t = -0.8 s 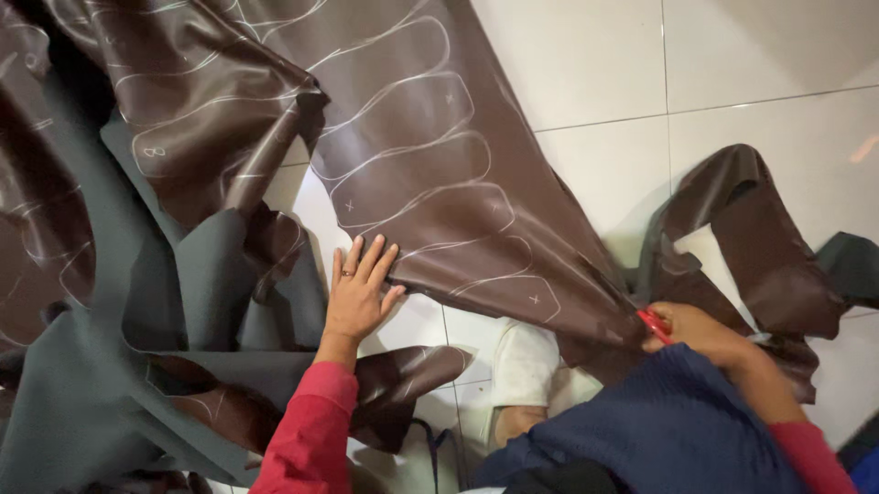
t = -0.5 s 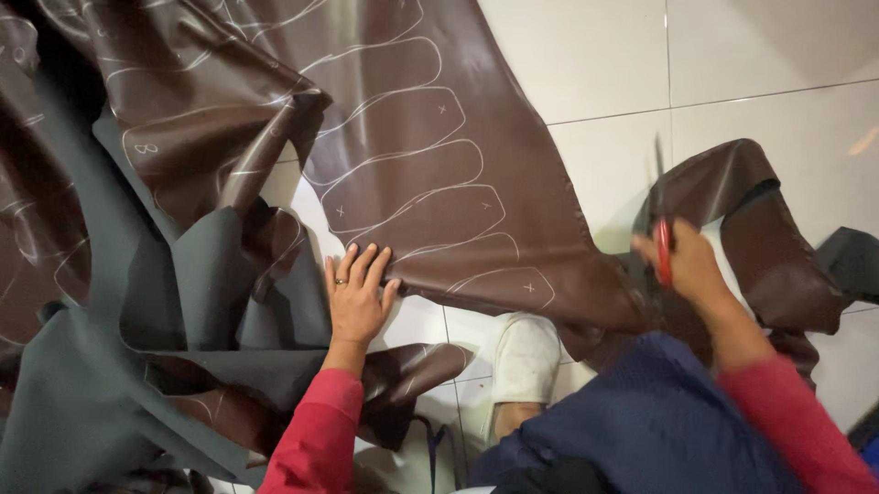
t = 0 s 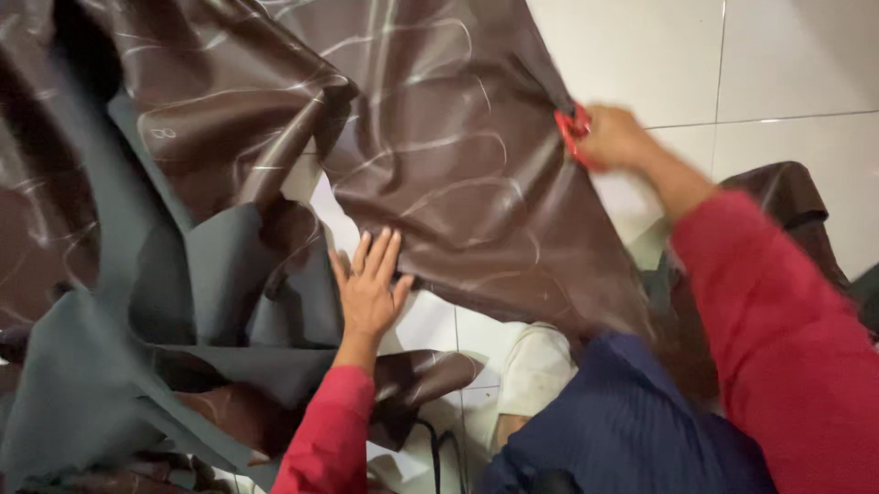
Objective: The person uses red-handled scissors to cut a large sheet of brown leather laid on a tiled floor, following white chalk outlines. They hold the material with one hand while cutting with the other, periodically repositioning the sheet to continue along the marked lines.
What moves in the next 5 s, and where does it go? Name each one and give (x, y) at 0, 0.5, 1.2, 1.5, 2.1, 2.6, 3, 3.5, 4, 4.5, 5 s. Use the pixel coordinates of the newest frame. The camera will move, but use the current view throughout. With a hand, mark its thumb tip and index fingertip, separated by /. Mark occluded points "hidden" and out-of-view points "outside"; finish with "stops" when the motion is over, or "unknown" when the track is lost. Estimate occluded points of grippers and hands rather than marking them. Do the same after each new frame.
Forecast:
red-handled scissors: (564, 123) (732, 95) (771, 213) (717, 294) (628, 96) (566, 69) (595, 178) (624, 287) (623, 319) (567, 274) (557, 261)
brown leather sheet with chalk outlines: (439, 172) (550, 174) (512, 152) (474, 183) (455, 196) (464, 200) (464, 167) (465, 129) (440, 210) (445, 209) (450, 214)
left hand: (416, 273)/(398, 229) (467, 159)/(453, 124) (485, 274)/(494, 263) (418, 389)/(410, 400) (308, 97)/(307, 131) (346, 122)/(331, 136) unknown
right hand: (555, 131)/(577, 118) (731, 61)/(749, 65) (734, 213)/(764, 221) (704, 294)/(731, 297) (590, 101)/(622, 121) (546, 89)/(561, 69) unknown

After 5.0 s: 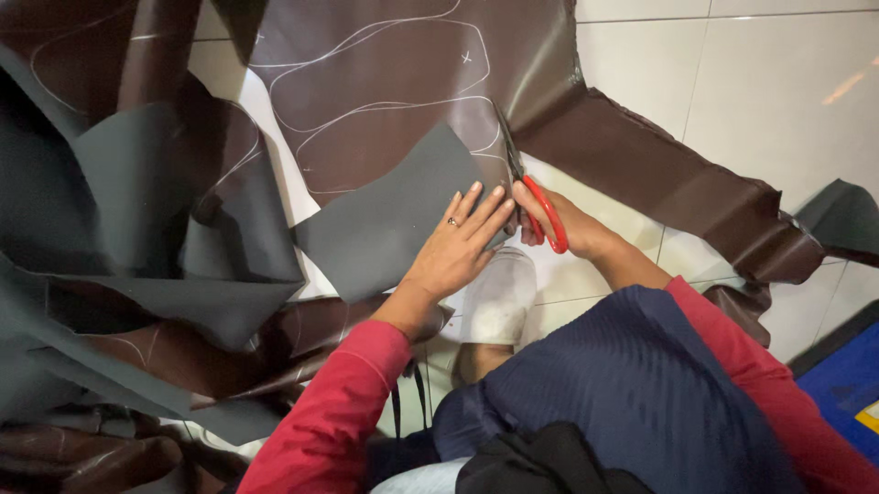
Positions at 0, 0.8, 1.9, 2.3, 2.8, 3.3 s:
red-handled scissors: (523, 180) (525, 178) (526, 186) (527, 185) (522, 160) (519, 160)
left hand: (490, 254)/(510, 202) (499, 256)/(517, 205) (497, 261)/(516, 210) (495, 263)/(514, 210) (497, 268)/(518, 219) (489, 274)/(509, 227)
right hand: (521, 184)/(519, 216) (522, 179)/(521, 219) (525, 183)/(522, 228) (524, 186)/(525, 228) (517, 155)/(515, 196) (516, 166)/(517, 204)

